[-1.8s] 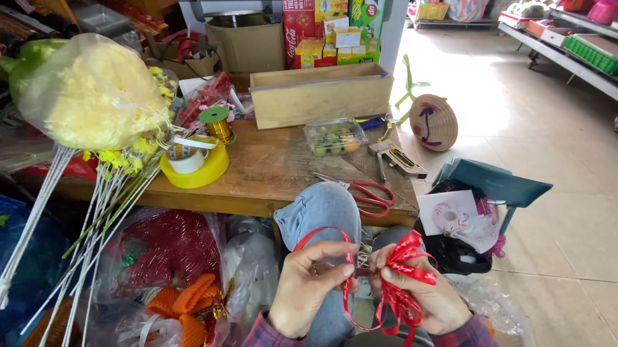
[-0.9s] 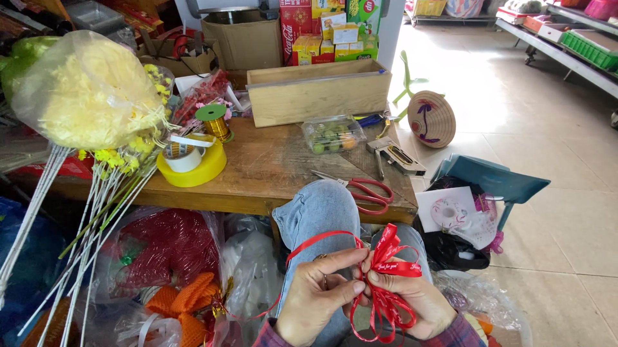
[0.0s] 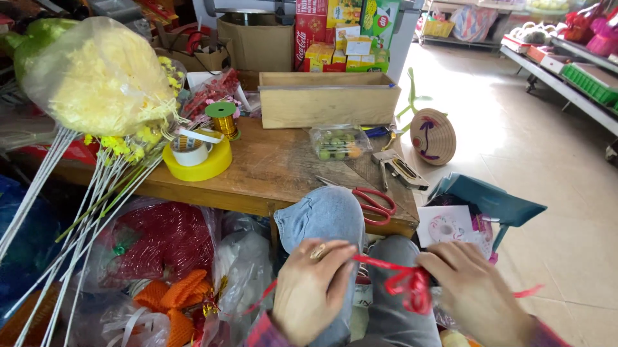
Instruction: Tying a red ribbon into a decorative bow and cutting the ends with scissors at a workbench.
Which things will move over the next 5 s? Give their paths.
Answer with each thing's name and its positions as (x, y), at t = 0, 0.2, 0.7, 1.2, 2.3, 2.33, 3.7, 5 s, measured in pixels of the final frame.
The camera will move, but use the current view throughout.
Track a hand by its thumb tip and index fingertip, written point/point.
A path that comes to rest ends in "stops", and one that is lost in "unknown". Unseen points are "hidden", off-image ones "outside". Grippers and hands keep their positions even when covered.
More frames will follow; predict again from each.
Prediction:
red ribbon bow: (417, 281) (453, 281) (536, 253) (394, 270) (385, 275) (385, 275) (405, 255) (425, 273)
left hand: (348, 261)/(354, 248) (370, 260)/(378, 254) (405, 279)/(417, 286) (352, 274)/(367, 251) (372, 283)/(374, 249) (372, 284)/(375, 249) (341, 279)/(353, 274) (324, 206)/(333, 194)
right hand: (436, 286)/(419, 264) (492, 272)/(456, 260) (542, 251)/(515, 232) (382, 266)/(380, 256) (374, 270)/(373, 264) (374, 270)/(372, 264) (399, 249)/(398, 240) (411, 264)/(412, 255)

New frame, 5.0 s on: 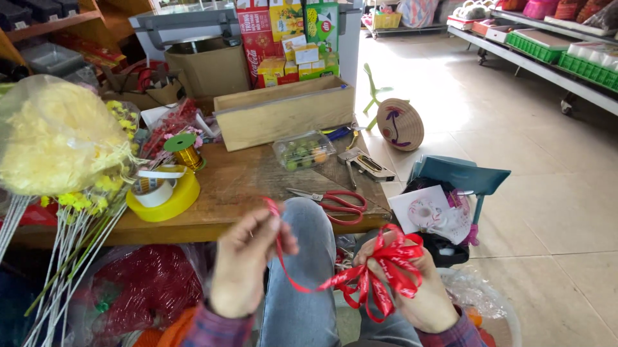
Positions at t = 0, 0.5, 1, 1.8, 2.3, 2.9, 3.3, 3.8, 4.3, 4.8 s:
red ribbon bow: (381, 268) (374, 267) (374, 254) (370, 269) (372, 272) (364, 269) (366, 269) (349, 292) stops
left hand: (276, 223)/(284, 209) (290, 257)/(289, 240) (267, 253)/(252, 232) (268, 252)/(256, 242) (273, 259)/(252, 238) (266, 274)/(265, 232) (277, 271)/(281, 238) (315, 298)/(314, 259) (322, 303)/(322, 262) (326, 303)/(326, 260)
right hand: (368, 261)/(367, 253) (363, 260)/(364, 250) (370, 249)/(370, 239) (363, 268)/(364, 256) (361, 271)/(364, 261) (359, 264)/(363, 253) (359, 264)/(359, 251) (334, 290)/(333, 281) stops

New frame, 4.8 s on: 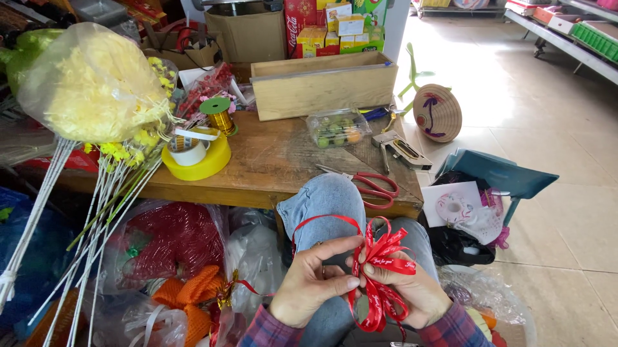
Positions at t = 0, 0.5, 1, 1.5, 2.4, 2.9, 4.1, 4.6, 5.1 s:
red ribbon bow: (379, 273) (378, 270) (375, 267) (376, 256) (383, 243) (319, 224) (418, 63) (437, 74) (358, 136)
red-handled scissors: (363, 183) (363, 183) (363, 183) (363, 183) (363, 183) (363, 183) (429, 128) (432, 122) (424, 105)
left hand: (359, 283)/(361, 241) (361, 284)/(364, 242) (362, 282)/(358, 233) (386, 267)/(364, 245) (366, 250)/(371, 251) (321, 222)/(308, 232) (418, 62)/(409, 60) (440, 69)/(435, 75) (359, 138)/(353, 134)
right hand: (365, 268)/(360, 261) (364, 264)/(358, 255) (366, 263)/(365, 246) (370, 259)/(386, 247) (376, 250)/(400, 229) (390, 215)/(385, 209) (429, 153)/(433, 142) (429, 135)/(438, 132) (427, 128)/(440, 116)

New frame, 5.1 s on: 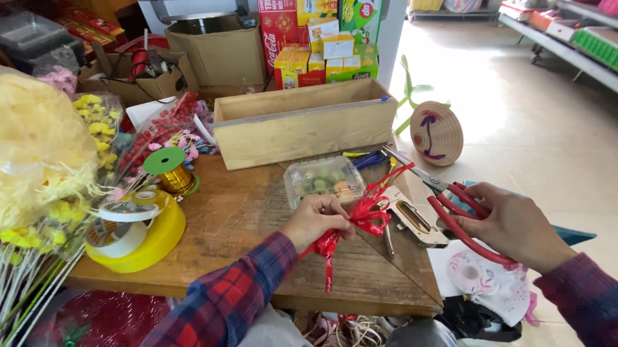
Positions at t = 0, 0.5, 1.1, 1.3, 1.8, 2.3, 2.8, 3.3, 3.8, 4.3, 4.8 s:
red ribbon bow: (350, 224) (361, 222) (351, 222) (349, 223) (360, 231) (385, 258) (368, 246) (355, 205) (359, 208) (325, 184) (345, 214)
red-handled scissors: (446, 198) (472, 202) (483, 213) (486, 213) (474, 216) (432, 214) (461, 218) (407, 285) (370, 276) (374, 269) (377, 273)
left hand: (351, 226)/(343, 221) (357, 224)/(347, 219) (351, 223)/(341, 218) (348, 225)/(339, 221) (360, 234)/(354, 231) (385, 264)/(379, 259) (369, 250)/(362, 245) (354, 206)/(344, 200) (361, 211)/(350, 204) (323, 188)/(320, 181) (345, 214)/(338, 211)
right hand: (448, 220)/(463, 195) (466, 224)/(493, 195) (481, 239)/(495, 201) (483, 241)/(501, 204) (474, 242)/(492, 209) (424, 235)/(445, 211) (448, 230)/(476, 225) (405, 310)/(405, 268) (364, 298)/(370, 264) (377, 252)/(367, 238) (372, 229)/(359, 220)

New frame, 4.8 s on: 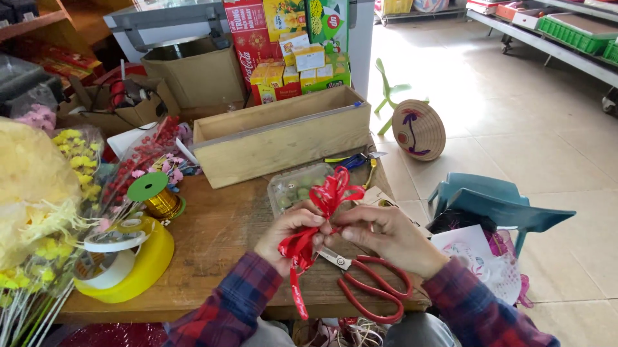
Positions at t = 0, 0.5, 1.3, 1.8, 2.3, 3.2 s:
red ribbon bow: (319, 222) (330, 223) (350, 236) (348, 234) (364, 277) (360, 325)
left hand: (321, 222)/(314, 220) (332, 224)/(327, 219) (348, 239)/(343, 238) (342, 233)/(339, 228) (363, 270)/(361, 266) (363, 320)/(358, 313)
right hand: (343, 234)/(332, 226) (399, 269)/(396, 258) (347, 239)/(350, 238) (357, 245)/(361, 238) (373, 240)/(369, 238) (383, 293)/(373, 282)

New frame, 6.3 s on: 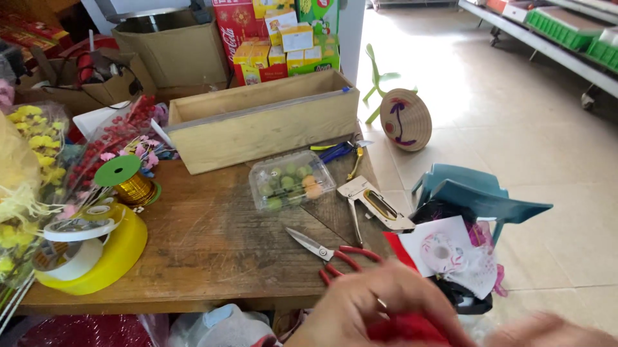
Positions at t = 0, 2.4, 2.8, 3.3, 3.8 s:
red ribbon bow: (410, 323) outside outside outside outside
left hand: outside/(458, 330) (345, 342)/outside outside/(344, 339) outside outside
right hand: outside/(596, 346) outside outside outside outside

